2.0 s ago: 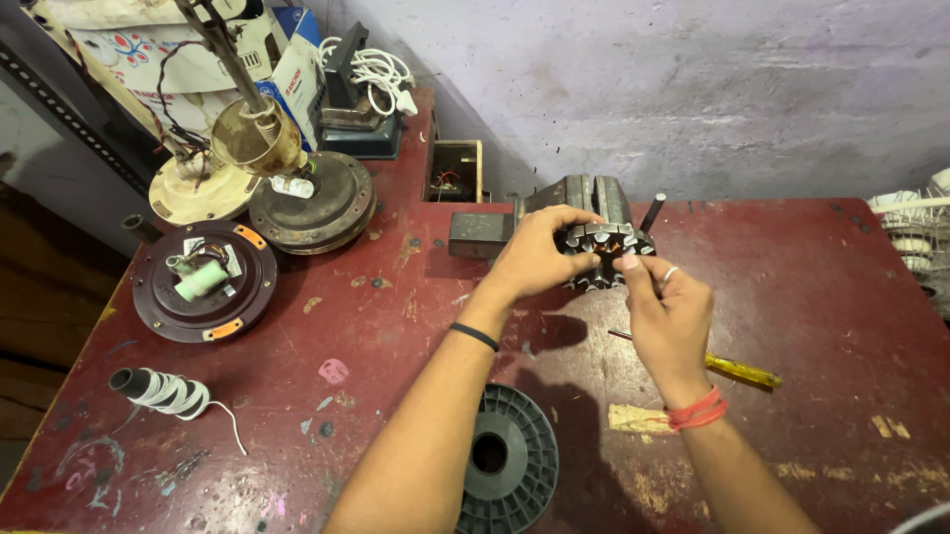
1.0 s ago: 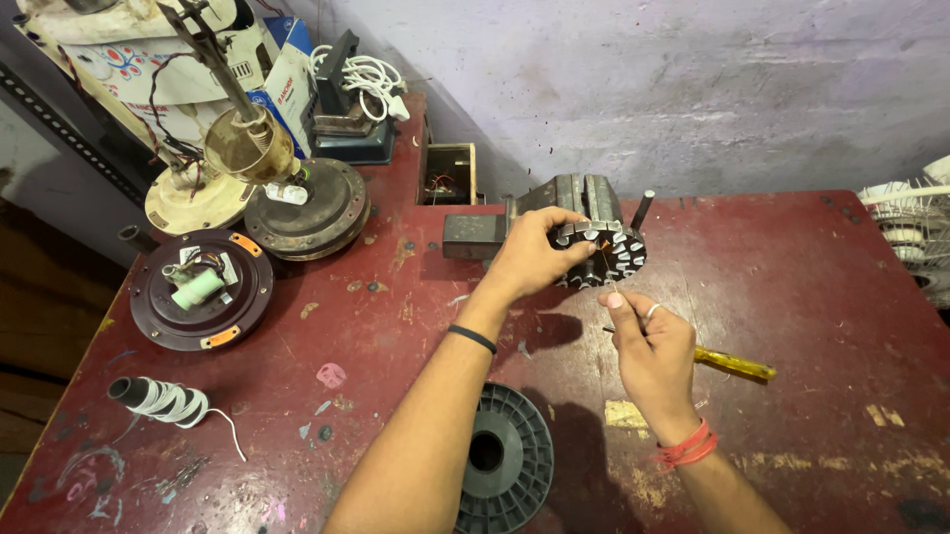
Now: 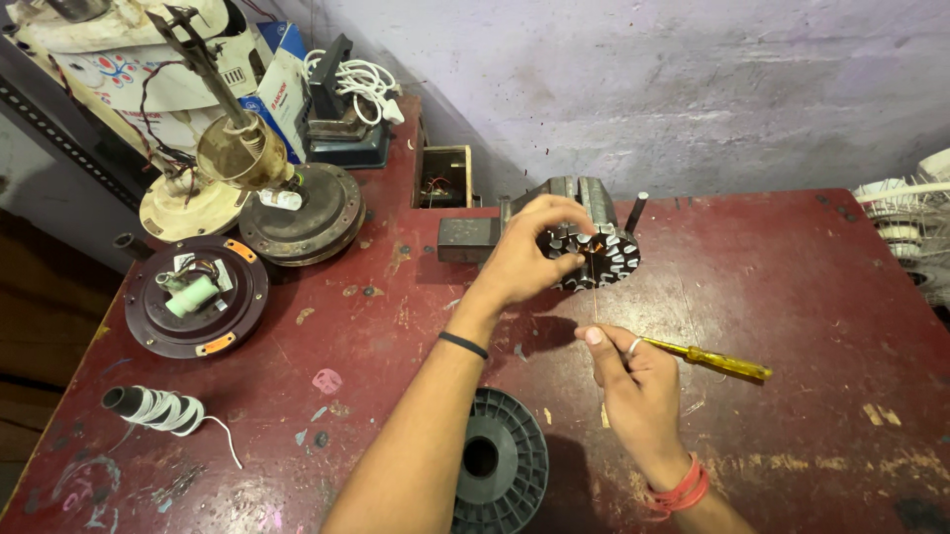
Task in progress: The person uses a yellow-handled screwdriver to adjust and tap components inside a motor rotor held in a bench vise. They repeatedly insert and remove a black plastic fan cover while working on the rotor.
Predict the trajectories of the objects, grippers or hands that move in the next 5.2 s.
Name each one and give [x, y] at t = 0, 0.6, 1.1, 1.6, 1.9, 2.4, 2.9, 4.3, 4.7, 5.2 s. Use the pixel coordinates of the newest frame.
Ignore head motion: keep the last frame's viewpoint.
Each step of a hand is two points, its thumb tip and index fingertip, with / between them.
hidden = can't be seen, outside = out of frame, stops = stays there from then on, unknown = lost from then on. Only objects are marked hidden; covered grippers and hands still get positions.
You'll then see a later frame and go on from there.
yellow-handled screwdriver: [698, 355] [698, 355] [698, 355] [698, 355] [698, 355] [698, 355] [698, 355] [698, 355] [705, 360] [719, 309]
thin copper wire: [594, 300] [595, 267] hidden hidden hidden hidden [593, 257] [602, 307] hidden hidden
left hand: [580, 264]/[587, 232] [586, 264]/[572, 242] [577, 252]/[579, 220] [564, 249]/[574, 219] [564, 248]/[576, 221] [581, 254]/[579, 220] [580, 255]/[581, 227] [582, 250]/[575, 225] [576, 257]/[578, 225] [577, 258]/[575, 227]
right hand: [591, 335]/[577, 333] [614, 269]/[598, 275] [601, 246]/[586, 255] [589, 235]/[579, 246] [599, 243]/[592, 249] [605, 233]/[598, 246] [598, 260]/[591, 271] [609, 350]/[591, 357] [667, 344]/[677, 346] [706, 316]/[713, 299]

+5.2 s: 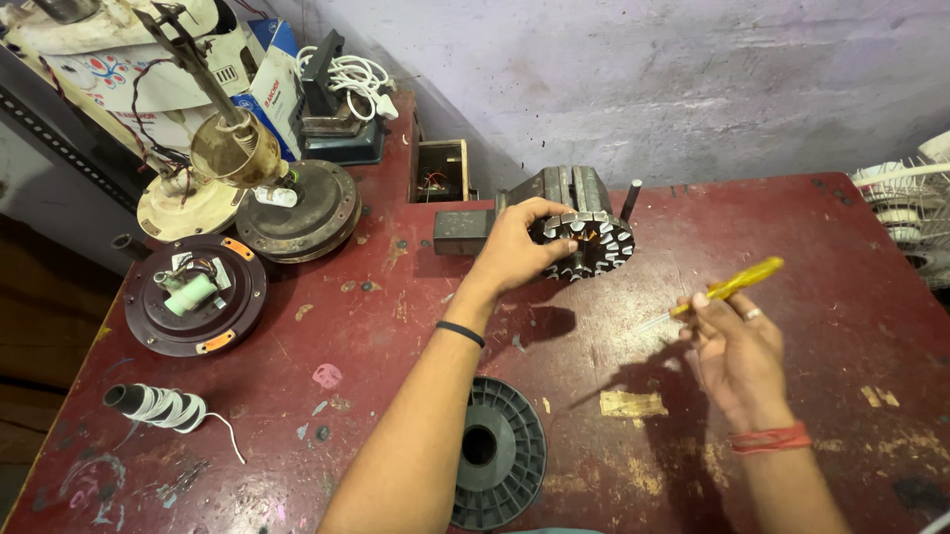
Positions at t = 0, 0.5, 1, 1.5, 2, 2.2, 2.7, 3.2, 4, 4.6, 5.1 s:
yellow-handled screwdriver: [712, 294] [722, 192] [651, 171] [611, 164] [620, 142] [618, 140] [626, 144] [669, 182] [619, 153] [611, 135] [714, 225]
right hand: [701, 302]/[708, 285] [651, 204]/[672, 189] [601, 197]/[633, 191] [582, 194]/[599, 191] [586, 177]/[606, 180] [584, 175]/[603, 184] [592, 179]/[605, 175] [614, 203]/[622, 198] [588, 192]/[600, 187] [588, 180]/[592, 176] [693, 244]/[703, 259]

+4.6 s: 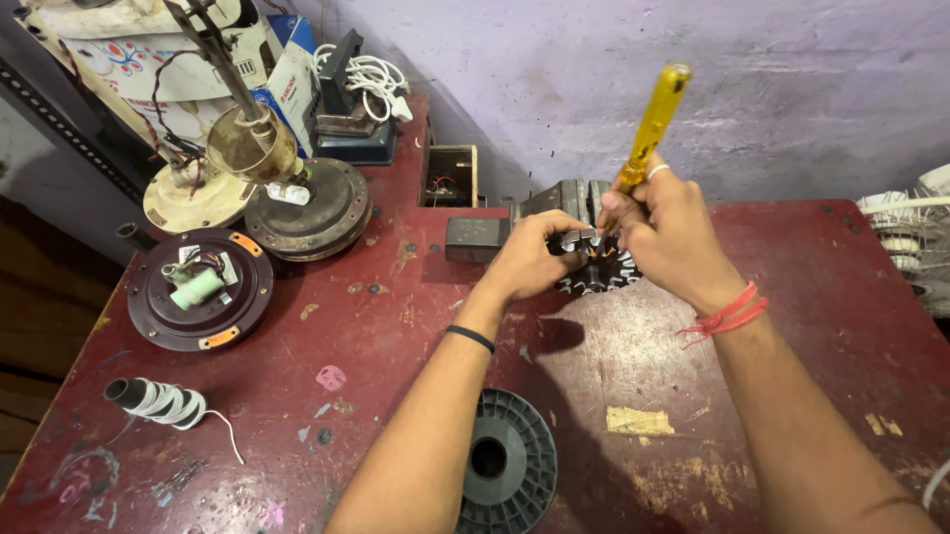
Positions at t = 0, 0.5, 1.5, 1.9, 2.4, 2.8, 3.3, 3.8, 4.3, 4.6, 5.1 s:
yellow-handled screwdriver: [643, 151] [737, 246] [716, 324] [705, 365] stops
black plastic wire spool: [491, 460] [491, 460] [491, 460] [491, 460] [491, 460] [491, 460] [491, 460] [483, 464] [447, 415] [438, 417] [449, 426]
thin copper wire: hidden hidden [604, 300] [591, 311] [599, 259] [583, 303] [585, 348] [586, 390] [588, 429] [581, 443] [568, 470]
left hand: [584, 260]/[590, 233] [576, 254]/[593, 222] [566, 278]/[616, 255] [595, 291]/[602, 274] [586, 273]/[589, 237] [551, 231]/[572, 205] [535, 213]/[548, 191] [475, 533]/[509, 396] [370, 429]/[430, 335] [470, 484]/[465, 356] [539, 375]/[549, 277]
right hand: [614, 194]/[618, 191] [712, 264]/[722, 278] [610, 314]/[605, 304] [605, 337]/[598, 332] [609, 259]/[605, 258] [594, 313]/[585, 312] [563, 398]/[546, 393] [549, 408]/[532, 412] [633, 371]/[614, 374] [708, 375]/[687, 374] [634, 473]/[617, 478]

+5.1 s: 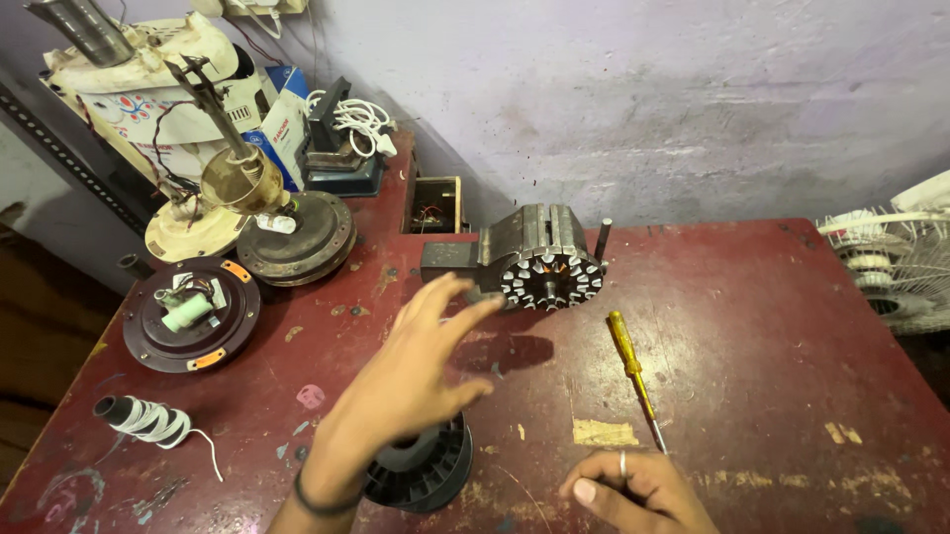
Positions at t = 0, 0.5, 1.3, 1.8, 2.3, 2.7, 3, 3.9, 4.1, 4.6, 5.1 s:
thin copper wire: [522, 487] [575, 399] [563, 323] [556, 277] [546, 249] hidden hidden [541, 296] [543, 300] hidden hidden
left hand: [485, 392]/[492, 300] [553, 305]/[552, 290] [543, 290]/[527, 289] [540, 280]/[526, 275] [535, 272]/[524, 254] [527, 281]/[538, 246] [520, 284]/[539, 253] [524, 286]/[546, 245] [536, 299]/[553, 282] [547, 280]/[535, 274] [540, 265]/[533, 244]
right hand: [583, 488]/[570, 494] [611, 462]/[599, 464] [636, 277]/[682, 238] [562, 289]/[563, 272] [553, 239]/[552, 226] [568, 248]/[560, 235] [551, 289]/[554, 262] [547, 303]/[543, 292] [548, 310]/[545, 297] [547, 238]/[551, 224] [544, 232]/[546, 216]

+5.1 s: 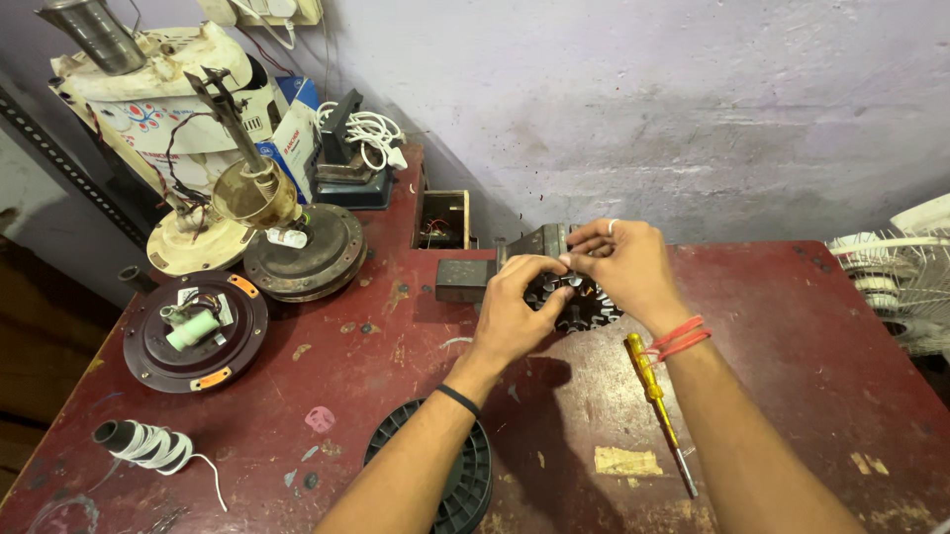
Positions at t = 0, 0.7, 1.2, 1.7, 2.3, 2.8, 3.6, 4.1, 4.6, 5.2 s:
yellow-handled screwdriver: [656, 400] [656, 400] [656, 400] [656, 400] [656, 400] [656, 400] [656, 400] [656, 400] [653, 403] [730, 318]
thin copper wire: hidden hidden hidden [585, 298] [582, 311] [580, 324] [576, 343] hidden hidden hidden
left hand: [568, 290]/[561, 269] [568, 292]/[570, 267] [564, 301]/[566, 271] [556, 302]/[562, 277] [549, 297]/[563, 276] [538, 293]/[565, 275] [565, 300]/[561, 279] [573, 300]/[568, 264] [572, 310]/[567, 259] [567, 309]/[564, 263]
right hand: [570, 255]/[571, 239] [592, 267]/[597, 265] [602, 280]/[605, 277] [594, 292]/[598, 291] [585, 314]/[589, 312] [574, 318]/[579, 298] [581, 357]/[586, 339] [571, 421]/[568, 417] [639, 404]/[654, 393] [690, 343]/[686, 343]

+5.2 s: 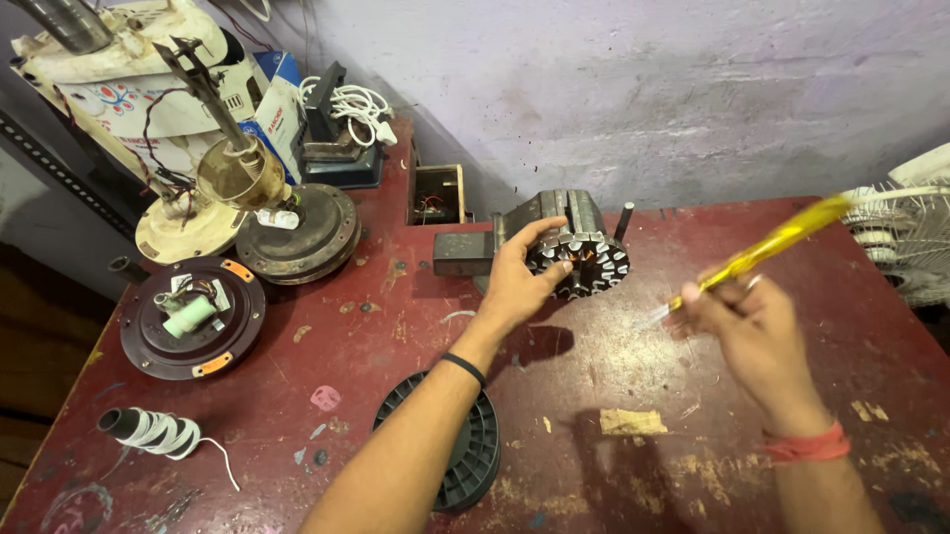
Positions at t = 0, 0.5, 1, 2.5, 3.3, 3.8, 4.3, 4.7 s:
yellow-handled screwdriver: [735, 267] [664, 193] [610, 176] [798, 221] [662, 303] [658, 308] [658, 308] hidden
thin copper wire: hidden hidden hidden hidden hidden [579, 300] [596, 281] [587, 246]
left hand: [570, 270]/[566, 224] [571, 268]/[567, 226] [573, 269]/[570, 228] [571, 260]/[564, 222] [566, 264]/[569, 220] [548, 286]/[589, 253] [584, 280]/[583, 261] [583, 273]/[561, 247]
right hand: [694, 296]/[691, 297] [602, 225]/[623, 221] [583, 220]/[594, 215] [705, 239]/[697, 244] [661, 325]/[672, 319] [587, 311]/[586, 305] [609, 290]/[602, 289] [596, 238]/[600, 230]

